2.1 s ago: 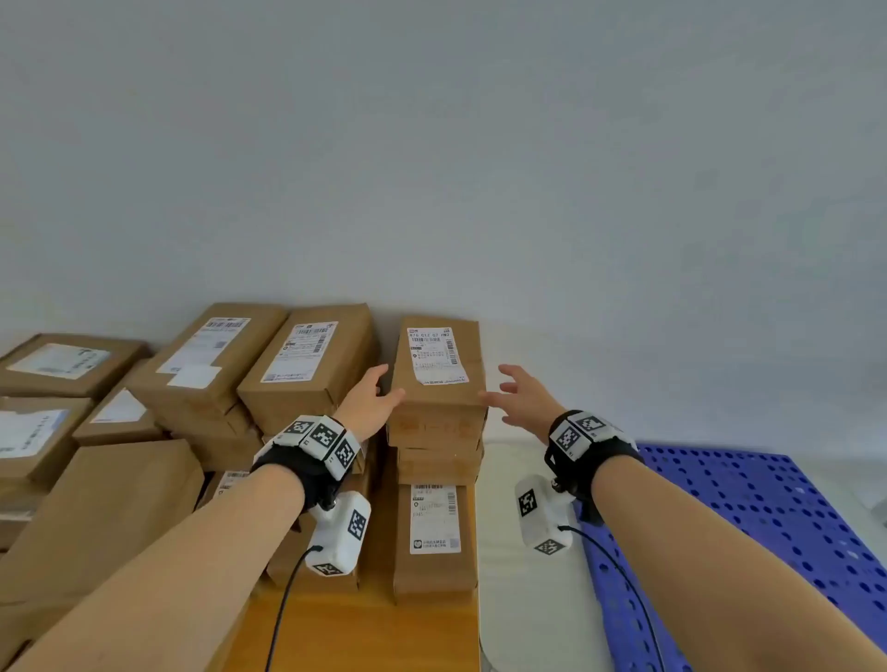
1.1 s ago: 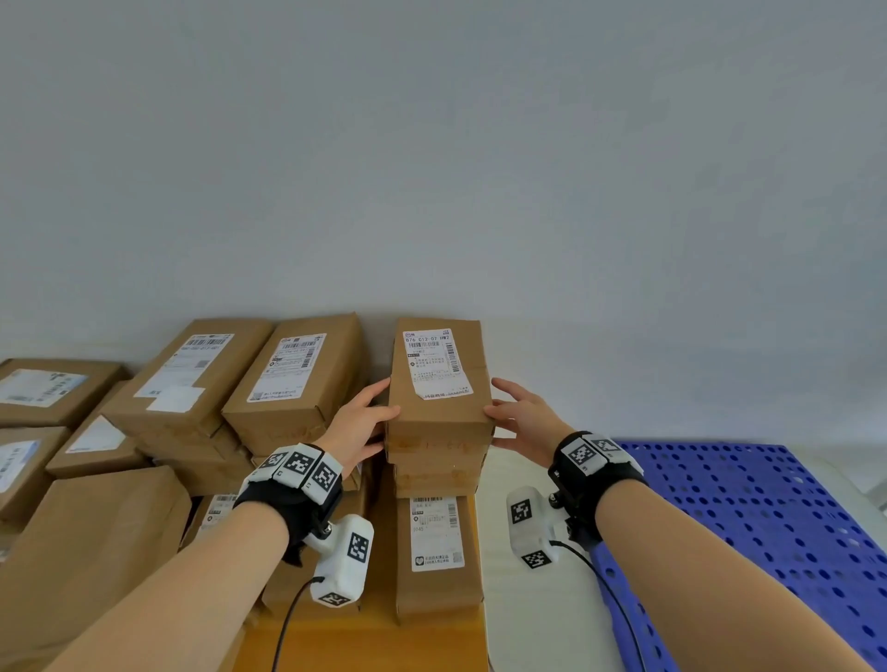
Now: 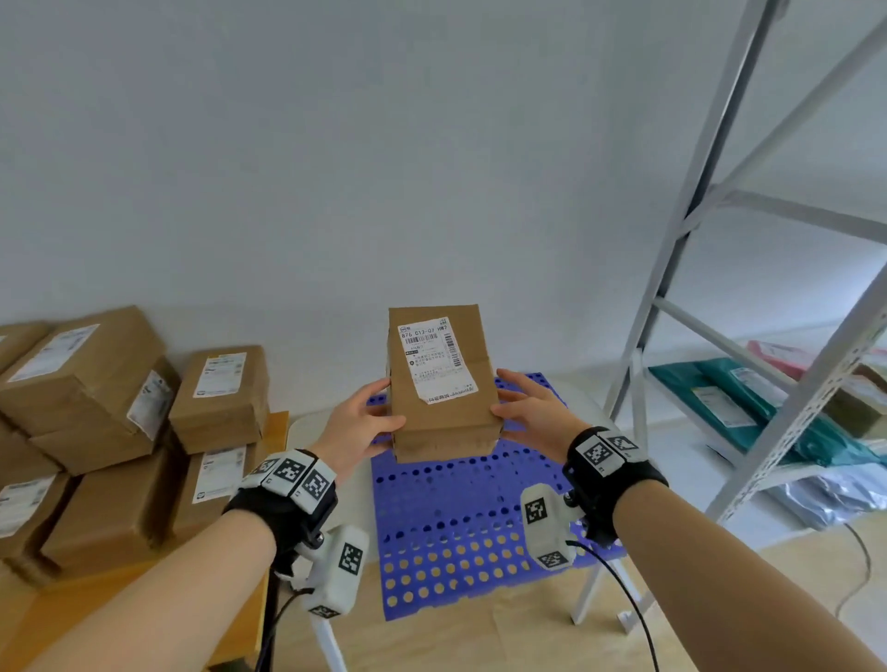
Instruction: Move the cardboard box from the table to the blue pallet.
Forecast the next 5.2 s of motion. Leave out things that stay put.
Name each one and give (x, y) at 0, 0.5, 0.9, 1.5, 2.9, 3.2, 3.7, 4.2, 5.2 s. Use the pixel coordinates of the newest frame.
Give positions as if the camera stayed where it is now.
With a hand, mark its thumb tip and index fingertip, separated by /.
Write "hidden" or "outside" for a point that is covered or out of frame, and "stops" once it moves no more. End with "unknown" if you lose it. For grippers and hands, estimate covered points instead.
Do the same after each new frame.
cardboard box with skewed white label: (442, 380) (518, 377) (522, 378) (526, 385) (510, 380) stops
left hand: (405, 421)/(398, 381) (494, 405)/(485, 369) (504, 392)/(495, 365) (520, 392)/(508, 370) (504, 383)/(491, 374) (500, 378)/(488, 370) (457, 405)/(446, 396) (379, 476)/(374, 465) (129, 475)/(128, 477)
right hand: (491, 409)/(494, 374) (568, 400)/(559, 368) (564, 388)/(555, 366) (566, 389)/(553, 368) (557, 382)/(550, 368) (561, 368)/(551, 354) (523, 383)/(513, 369) (466, 441)/(459, 425) (241, 438)/(257, 440)

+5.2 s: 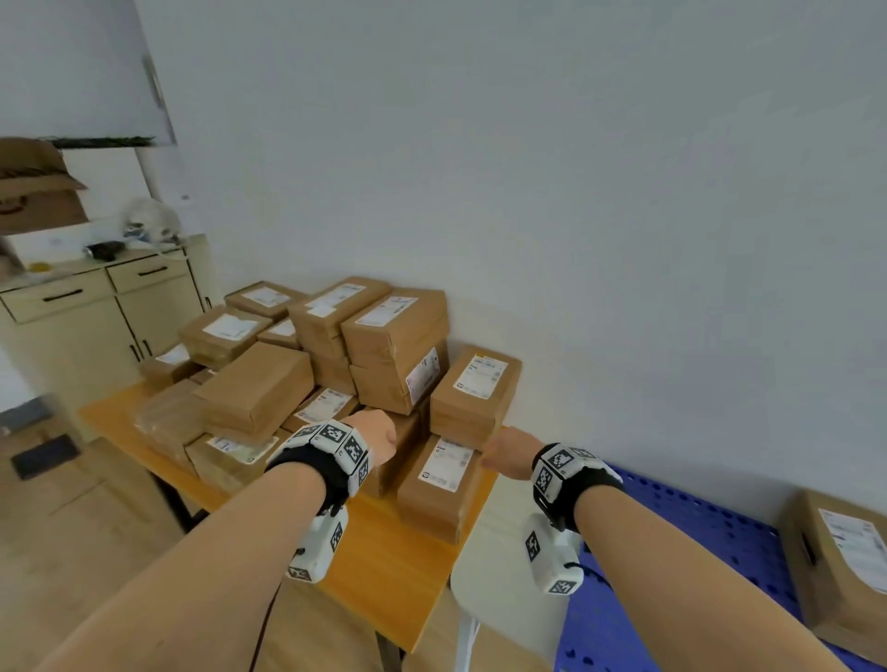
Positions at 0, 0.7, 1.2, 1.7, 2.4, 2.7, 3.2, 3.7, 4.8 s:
cardboard box with straight white label: (396, 324) (396, 324) (396, 324) (396, 324) (393, 324) (393, 318) (393, 322) (428, 373) (699, 616)
left hand: (389, 439)/(388, 438) (327, 389)/(330, 393) (317, 350)/(328, 335) (337, 341)/(335, 315) (343, 319)/(352, 317) (342, 311)/(353, 314) (344, 322)/(351, 317) (376, 370)/(388, 360) (632, 624)/(628, 555)
right hand: (478, 456)/(488, 464) (399, 398)/(410, 415) (374, 358)/(390, 356) (376, 326)/(405, 319) (393, 332)/(415, 316) (397, 331)/(417, 311) (390, 344)/(416, 320) (414, 418)/(453, 383) outside/(783, 661)

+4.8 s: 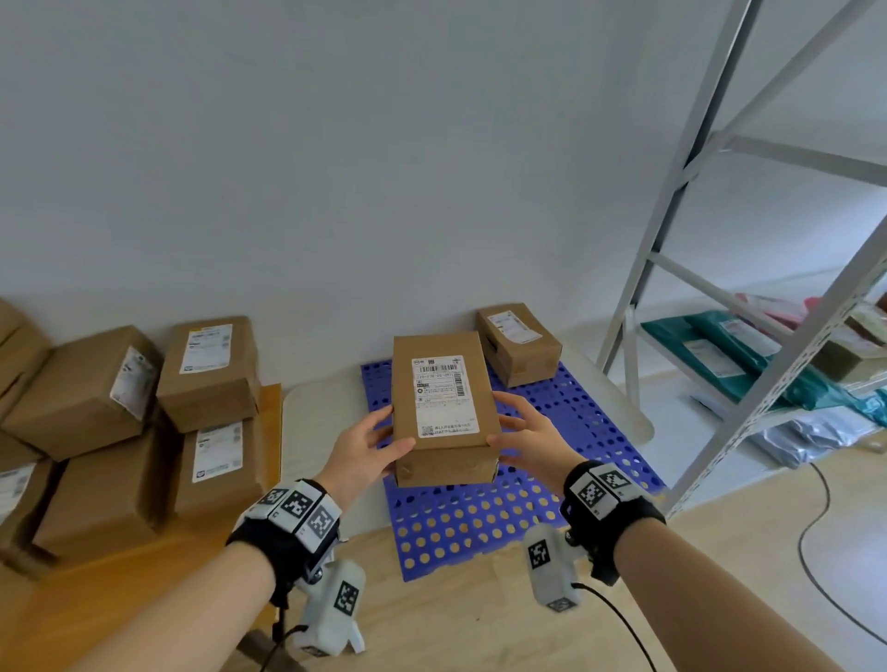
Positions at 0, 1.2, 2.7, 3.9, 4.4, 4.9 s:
cardboard box with straight white label: (443, 406) (449, 379) (462, 354) (468, 349) stops
left hand: (411, 439)/(393, 402) (445, 400)/(421, 378) (465, 369)/(439, 350) (349, 401)/(338, 389) (205, 485)/(199, 464) outside
right hand: (487, 443)/(487, 397) (477, 388)/(475, 361) (494, 361)/(502, 333) (410, 371)/(398, 359) (307, 438)/(299, 419) (143, 464)/(137, 447)

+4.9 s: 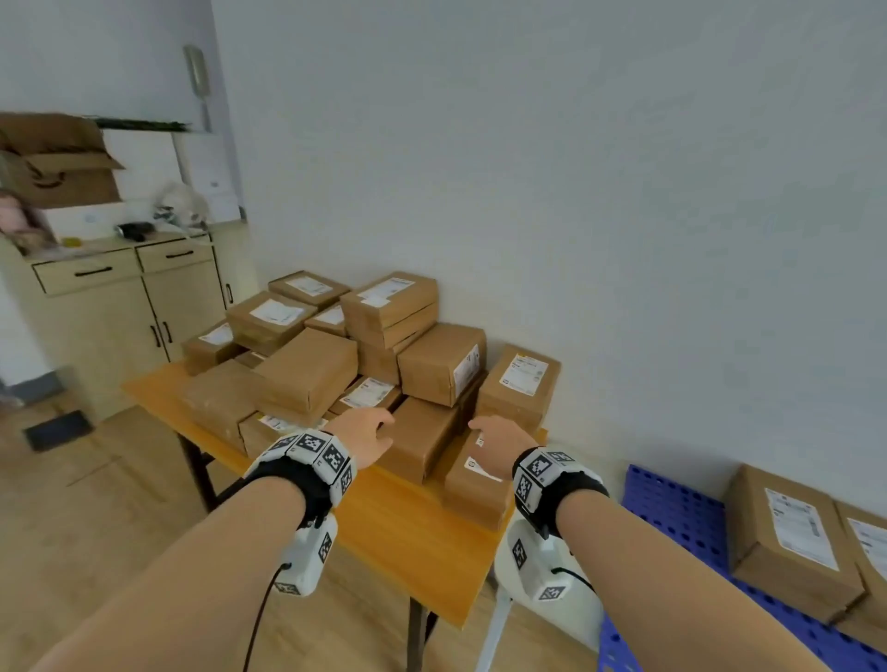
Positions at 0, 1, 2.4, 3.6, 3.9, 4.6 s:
cardboard box with label and extra white sticker: (389, 303) (389, 303) (386, 304) (401, 356) (463, 419) (627, 546)
left hand: (391, 434)/(394, 415) (302, 320)/(310, 320) (352, 293)/(363, 287) (341, 347)/(372, 332) (398, 410)/(430, 385) (567, 555)/(579, 488)
right hand: (472, 439)/(470, 423) (349, 351)/(364, 347) (377, 310)/(405, 298) (372, 398)/(423, 368) (441, 475)/(494, 440) (646, 631)/(699, 576)

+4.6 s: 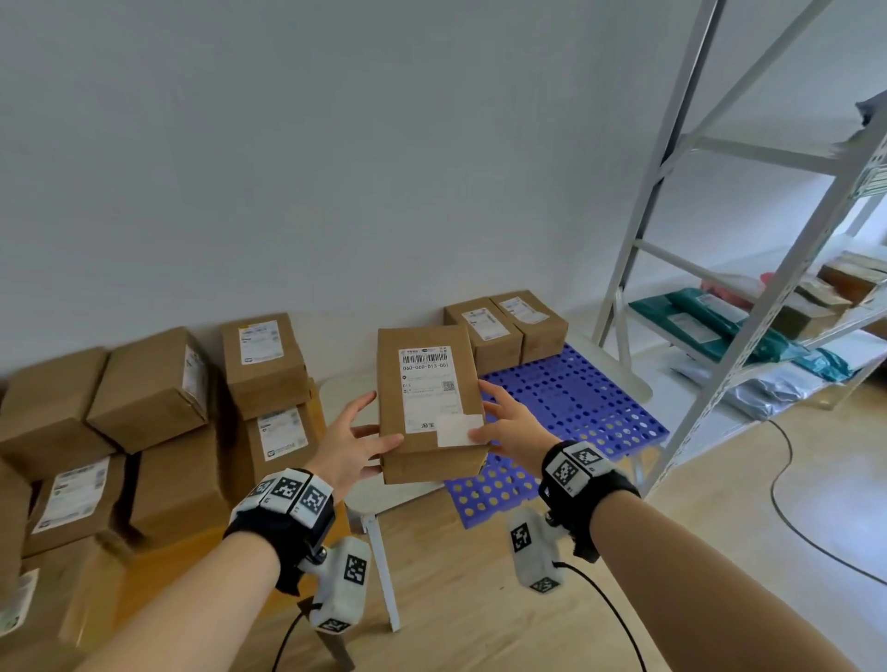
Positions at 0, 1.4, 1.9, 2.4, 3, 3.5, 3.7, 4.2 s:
cardboard box with label and extra white sticker: (430, 402) (427, 357) (428, 351) (436, 345) (436, 337) stops
left hand: (403, 439)/(379, 391) (419, 380)/(402, 375) (419, 371)/(403, 367) (433, 372)/(413, 361) (431, 362)/(414, 350) (410, 358)/(400, 347) (390, 359)/(380, 349) (323, 380)/(319, 368)
right hand: (470, 437)/(473, 384) (450, 374)/(453, 345) (452, 361)/(444, 344) (460, 353)/(455, 334) (460, 346)/(457, 328) (451, 335)/(443, 322) (435, 333)/(426, 318) (391, 354)/(387, 339)

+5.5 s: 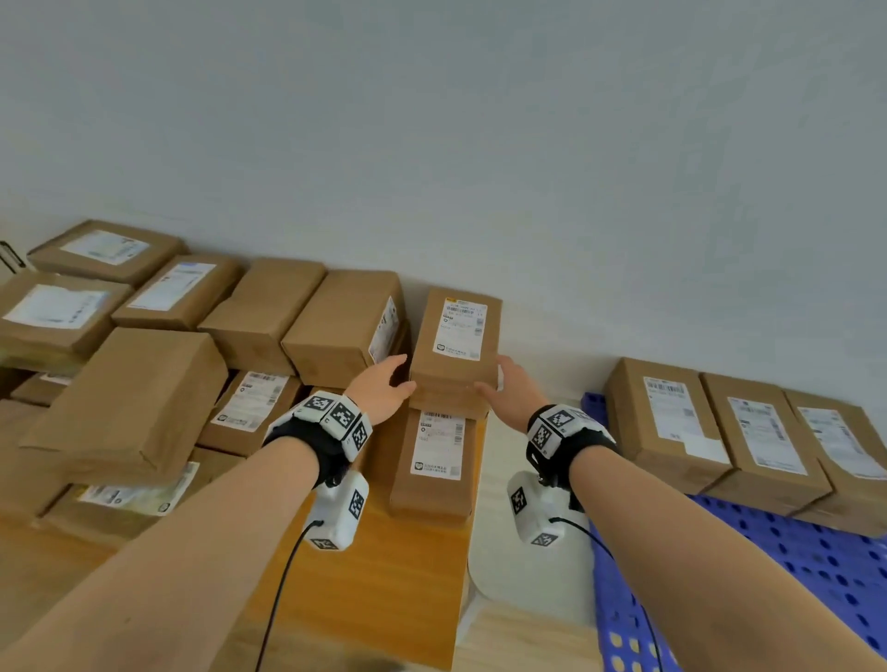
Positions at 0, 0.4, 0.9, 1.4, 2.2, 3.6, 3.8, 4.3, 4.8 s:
cardboard box with yellow-marked label: (456, 349) (457, 347) (459, 348) (471, 367) (657, 614) outside outside outside outside
left hand: (414, 380)/(404, 350) (428, 358)/(406, 331) (433, 375)/(419, 340) (434, 420)/(423, 368) outside/(576, 607) outside outside outside/(871, 600) outside/(865, 587)
right hand: (476, 384)/(492, 355) (486, 358)/(503, 334) (487, 374)/(489, 339) (506, 421)/(524, 365) outside outside outside outside outside

